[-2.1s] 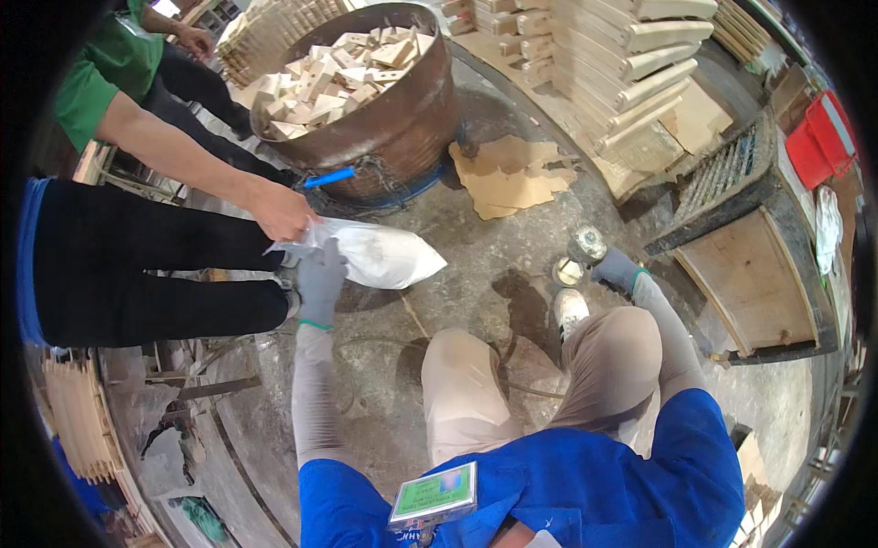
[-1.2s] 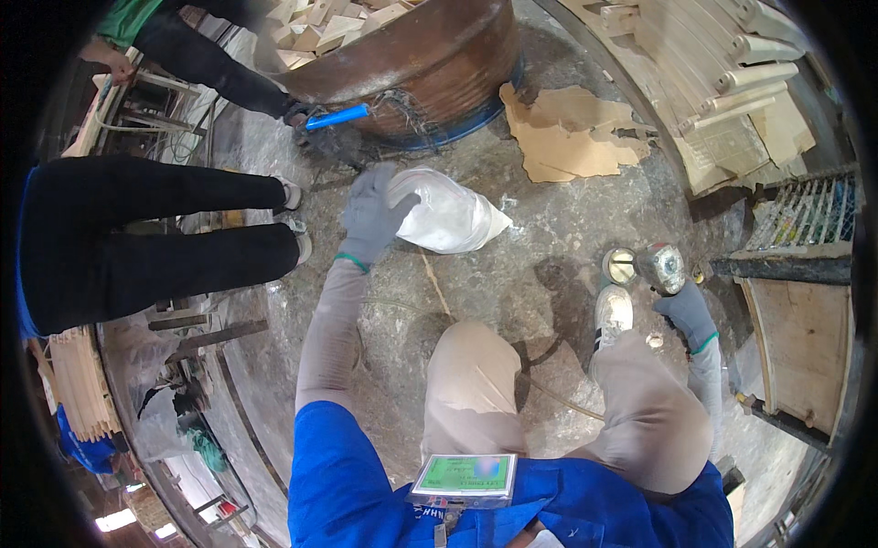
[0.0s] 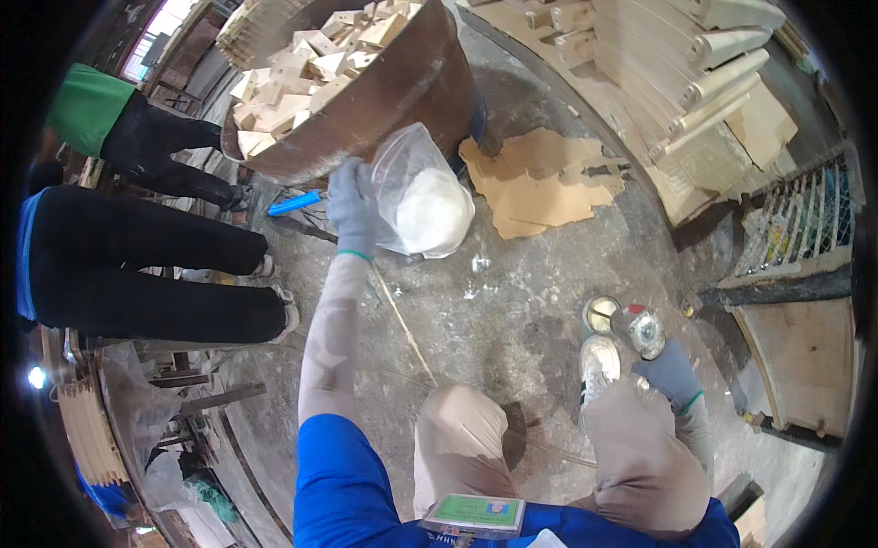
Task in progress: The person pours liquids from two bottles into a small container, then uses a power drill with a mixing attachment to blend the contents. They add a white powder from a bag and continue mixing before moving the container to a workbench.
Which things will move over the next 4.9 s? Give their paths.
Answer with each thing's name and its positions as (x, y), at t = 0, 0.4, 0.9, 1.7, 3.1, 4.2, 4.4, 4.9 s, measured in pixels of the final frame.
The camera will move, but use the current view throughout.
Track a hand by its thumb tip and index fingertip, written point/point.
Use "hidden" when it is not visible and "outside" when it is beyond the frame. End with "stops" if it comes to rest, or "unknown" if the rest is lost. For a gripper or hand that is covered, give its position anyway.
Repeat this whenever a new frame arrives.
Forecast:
small wooden block with holes: hidden hidden hidden hidden (397, 209) (394, 210) (399, 216) (417, 206)
left hand: (374, 170)/(363, 163) (388, 195)/(378, 171) (440, 222)/(453, 194) (300, 113)/(291, 117) (406, 221)/(395, 227) (387, 209)/(387, 210) (392, 214)/(394, 217) (411, 205)/(409, 200)

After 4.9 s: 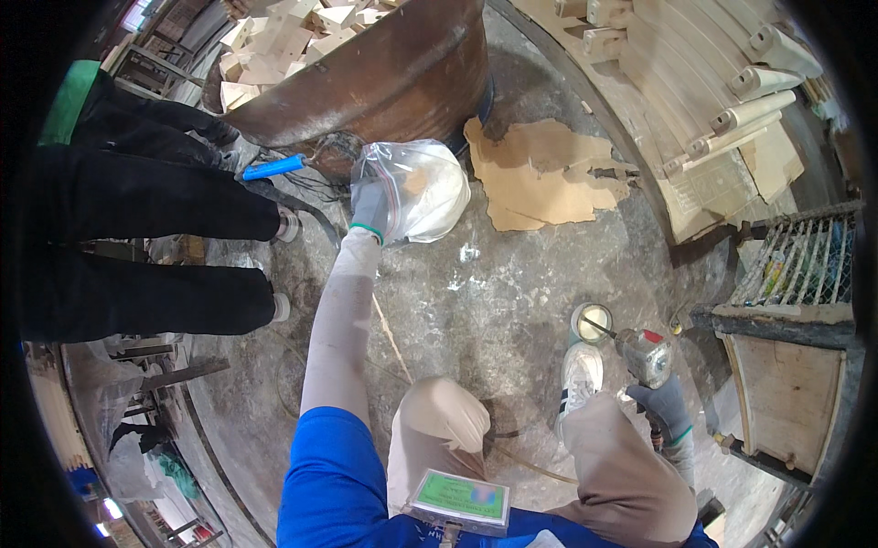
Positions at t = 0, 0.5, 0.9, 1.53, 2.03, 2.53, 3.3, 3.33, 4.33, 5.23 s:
worn power drill with red patch and mixing bit: (645, 356) (646, 357) (646, 358) (648, 353) (645, 353) (645, 356) (625, 386) (623, 387) (628, 381) (635, 374)
small wooden block with holes: (410, 184) (412, 188) (403, 182) (379, 207) (354, 223) (427, 233) (569, 312) (570, 312) (547, 287) (397, 184)
left hand: (404, 182)/(401, 176) (420, 184)/(408, 178) (415, 185)/(395, 178) (380, 230)/(356, 220) (349, 259)/(324, 243) (409, 273)/(386, 245) (546, 319)/(549, 297) (547, 320)/(552, 298) (526, 303)/(526, 276) (386, 194)/(377, 174)
right hand: (633, 388)/(637, 379) (631, 390)/(636, 386) (632, 391)/(637, 382) (632, 387)/(638, 372) (633, 385)/(637, 379) (631, 388)/(635, 377) (616, 405)/(625, 391) (614, 407)/(623, 394) (616, 403)/(625, 390) (622, 398)/(627, 390)

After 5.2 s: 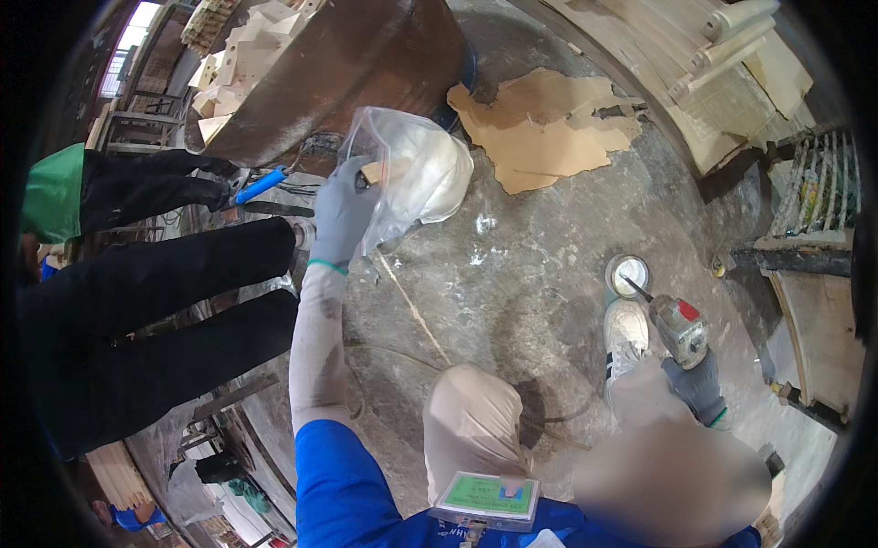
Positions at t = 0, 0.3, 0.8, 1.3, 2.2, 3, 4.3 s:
worn power drill with red patch and mixing bit: (679, 329) (679, 330) (681, 330) (682, 330) (672, 336) (665, 345) (675, 335)
small wooden block with holes: (386, 170) (404, 168) (358, 196) (357, 197) (531, 228) (617, 259) (318, 168)
left hand: (376, 183)/(364, 165) (395, 180)/(382, 166) (358, 224)/(340, 210) (354, 222)/(337, 208) (501, 260)/(496, 228) (592, 282)/(608, 260) (295, 183)/(277, 165)

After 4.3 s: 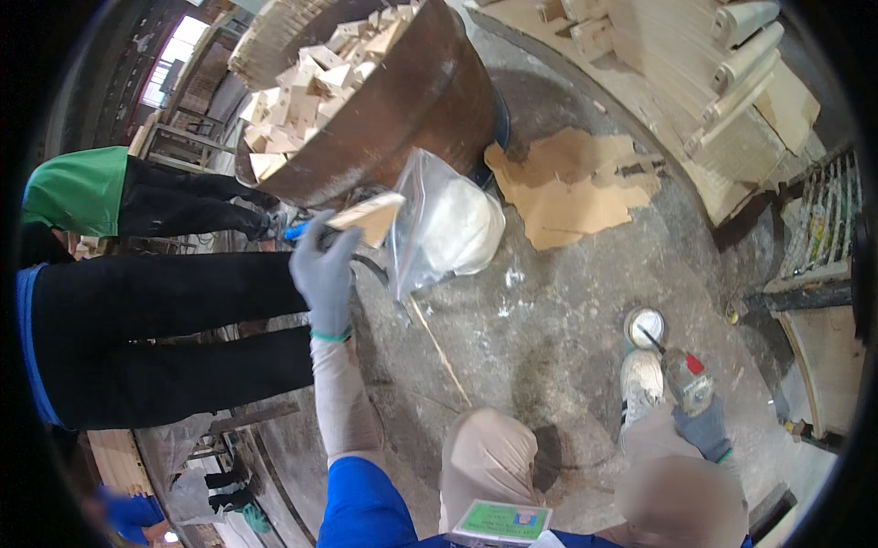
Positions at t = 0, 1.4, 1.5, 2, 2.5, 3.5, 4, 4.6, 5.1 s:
worn power drill with red patch and mixing bit: (687, 381) (691, 394) (688, 393) (688, 403) (677, 402) (694, 389) (700, 393) (693, 397) (697, 389)
left hand: (346, 229)/(330, 211) (663, 337)/(666, 340) (661, 335)/(664, 338) (657, 347)/(664, 350) (649, 344)/(657, 347) (659, 339)/(671, 340) (658, 347)/(668, 348) stops
right hand: (678, 408)/(686, 395) (687, 422)/(698, 396) (683, 420)/(693, 396) (684, 427)/(696, 404) (678, 423)/(688, 400) (689, 417)/(700, 393) (691, 424)/(699, 406) (685, 425)/(695, 402) (690, 418)/(698, 394)

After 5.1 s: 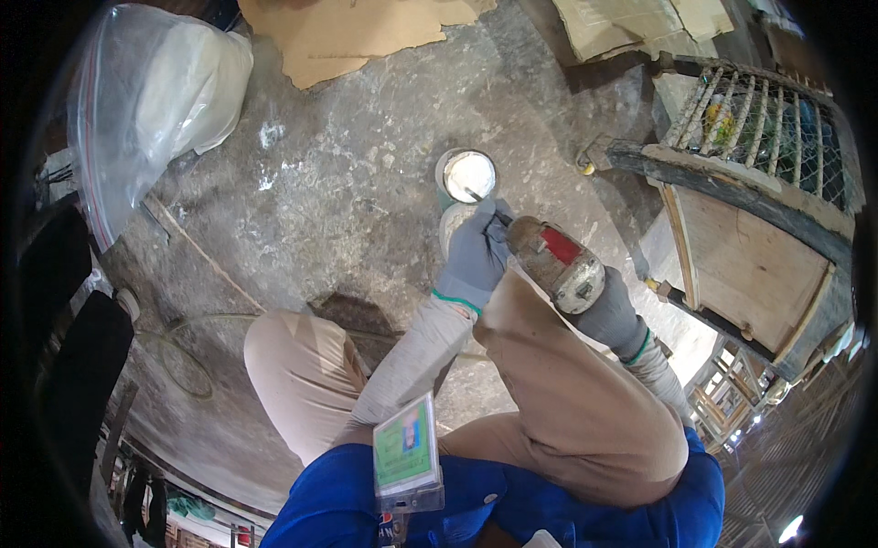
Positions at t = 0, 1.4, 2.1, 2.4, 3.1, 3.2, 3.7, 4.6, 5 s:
worn power drill with red patch and mixing bit: (557, 263) (578, 273) (566, 274) (540, 283) (549, 271) (556, 271) (564, 247) stops
left hand: (485, 200)/(501, 200) (498, 205)/(518, 202) (522, 224)/(521, 197) (496, 213)/(505, 200) (505, 222)/(503, 201) (513, 225)/(508, 203) (510, 207)/(520, 196) (509, 211)/(516, 198) (532, 252)/(528, 210)
right hand: (554, 300)/(560, 270) (567, 311)/(573, 278) (562, 311)/(573, 277) (545, 321)/(558, 284) (549, 307)/(561, 273) (558, 303)/(568, 272) (560, 290)/(570, 258) stops

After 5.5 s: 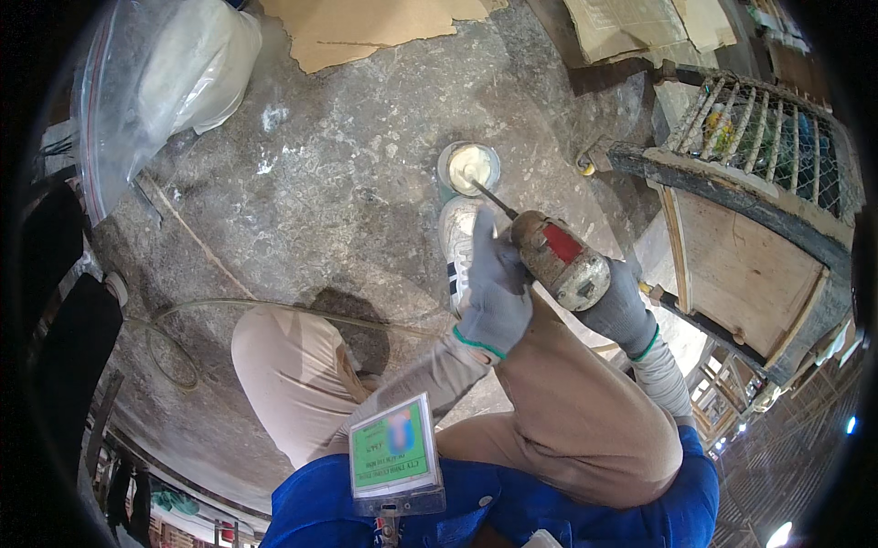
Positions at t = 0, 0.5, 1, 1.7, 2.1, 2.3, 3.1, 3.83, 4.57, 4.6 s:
left hand: (500, 243)/(524, 214) (549, 244)/(549, 220) (546, 245)/(550, 210) (540, 269)/(524, 225) (504, 209)/(512, 199) (516, 217)/(510, 187) (503, 187)/(524, 193) (495, 175)/(515, 186) (518, 223)/(514, 206) (521, 228)/(516, 208)
right hand: (560, 296)/(572, 269) (567, 293)/(578, 263) (559, 292)/(572, 262) (541, 317)/(559, 278) (560, 295)/(569, 265) (563, 292)/(571, 260) (574, 296)/(580, 266) (556, 293)/(570, 264) (553, 313)/(557, 276) (553, 314)/(558, 276)

